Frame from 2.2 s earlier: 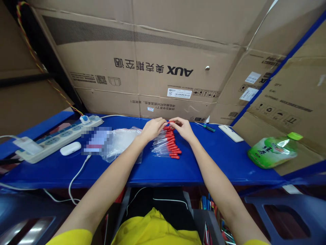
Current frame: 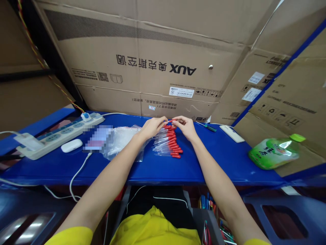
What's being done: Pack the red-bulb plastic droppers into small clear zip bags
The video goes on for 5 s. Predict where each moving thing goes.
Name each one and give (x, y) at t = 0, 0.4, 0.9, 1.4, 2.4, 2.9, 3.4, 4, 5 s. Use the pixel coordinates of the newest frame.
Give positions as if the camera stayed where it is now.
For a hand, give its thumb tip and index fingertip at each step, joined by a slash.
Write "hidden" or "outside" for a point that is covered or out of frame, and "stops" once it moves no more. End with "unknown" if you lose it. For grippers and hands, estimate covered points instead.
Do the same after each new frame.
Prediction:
left hand: (167, 123)/(168, 124) (168, 124)/(168, 127) (168, 124)/(167, 128) (168, 123)/(169, 124) (169, 124)/(167, 128) (168, 122)/(168, 124) (168, 122)/(168, 126) (168, 122)/(168, 126) (168, 123)/(168, 111)
right hand: (172, 122)/(172, 120) (172, 123)/(172, 123) (172, 123)/(172, 123) (172, 123)/(172, 121) (171, 125)/(171, 124) (173, 122)/(173, 121) (173, 123)/(173, 122) (172, 123)/(172, 122) (174, 122)/(172, 113)

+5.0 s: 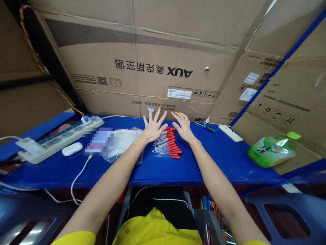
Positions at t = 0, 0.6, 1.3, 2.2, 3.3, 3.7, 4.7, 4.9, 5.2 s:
small clear zip bag: hidden hidden (139, 136) (156, 118) (164, 117) (169, 117) (164, 117) stops
left hand: (167, 125)/(167, 112) (163, 120)/(165, 121) (142, 130)/(138, 127) (168, 122)/(166, 123) (167, 122)/(165, 126) (165, 122)/(166, 125) (167, 123)/(166, 127) stops
right hand: (173, 123)/(171, 114) (173, 122)/(172, 113) (176, 119)/(172, 119) (169, 121)/(168, 122) (168, 124)/(167, 126) (167, 126)/(167, 124) (168, 126)/(167, 122) (168, 125)/(168, 125) (168, 124)/(170, 125)

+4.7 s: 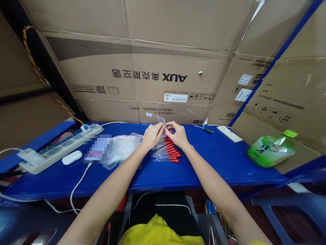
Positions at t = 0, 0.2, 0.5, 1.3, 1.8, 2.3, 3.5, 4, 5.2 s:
small clear zip bag: (161, 122) (159, 121) (161, 120) (164, 123) (159, 120) (163, 119) (151, 126) (143, 126) (142, 127)
left hand: (165, 127)/(164, 131) (165, 128)/(165, 131) (165, 128)/(164, 130) (163, 126)/(162, 129) (166, 130)/(164, 132) (170, 132)/(169, 135) (152, 118)/(152, 119) (140, 118)/(143, 120) (140, 121)/(142, 120)
right hand: (166, 130)/(165, 127) (166, 129)/(166, 129) (166, 128)/(167, 129) (170, 125)/(171, 124) (170, 125)/(169, 124) (173, 128)/(171, 121) (166, 127)/(167, 131) (169, 132)/(170, 132) (171, 127)/(171, 127)

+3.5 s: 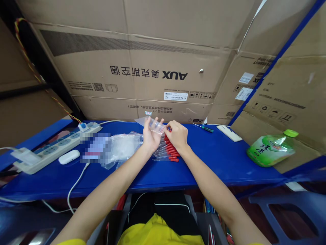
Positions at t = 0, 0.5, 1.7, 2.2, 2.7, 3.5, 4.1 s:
small clear zip bag: (151, 125) (142, 125) (142, 126) (148, 125) (148, 125) (143, 126) (142, 126)
red-bulb plastic dropper: hidden hidden (165, 126) (154, 130) (151, 128) (146, 127) (145, 126)
red-bulb plastic dropper: hidden hidden hidden hidden hidden (166, 132) (167, 123)
left hand: (151, 117)/(152, 118) (139, 117)/(142, 119) (139, 120)/(141, 119) (152, 122)/(152, 122) (153, 122)/(153, 119) (143, 121)/(144, 121) (139, 121)/(142, 119)
right hand: (166, 126)/(167, 130) (169, 131)/(170, 131) (171, 126)/(171, 126) (159, 133)/(159, 133) (159, 133)/(157, 134) (171, 131)/(170, 132) (176, 123)/(176, 123)

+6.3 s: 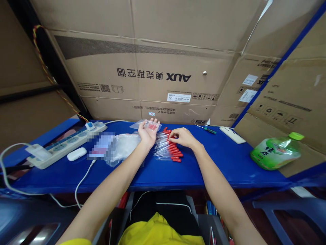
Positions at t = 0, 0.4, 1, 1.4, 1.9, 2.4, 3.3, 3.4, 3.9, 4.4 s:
red-bulb plastic dropper: (165, 137) (168, 129) (159, 129) (156, 126) (150, 124) (150, 124) (148, 124) (148, 124) (152, 125) (154, 125)
red-bulb plastic dropper: hidden hidden hidden hidden (167, 139) (166, 138) (170, 127) (170, 127) (159, 130) (155, 129)
left hand: (146, 122)/(147, 122) (145, 121)/(146, 121) (151, 122)/(152, 121) (156, 123)/(157, 120) (147, 122)/(148, 120) (147, 122)/(148, 121) (145, 122)/(146, 121) (145, 121)/(145, 121) (149, 122)/(150, 121) (154, 124)/(155, 122)
right hand: (169, 140)/(170, 140) (174, 129)/(174, 131) (162, 133)/(166, 132) (163, 133)/(161, 134) (171, 138)/(173, 138) (171, 137)/(174, 137) (176, 128)/(178, 128) (176, 127)/(179, 128) (166, 132)/(168, 132) (162, 135)/(158, 135)

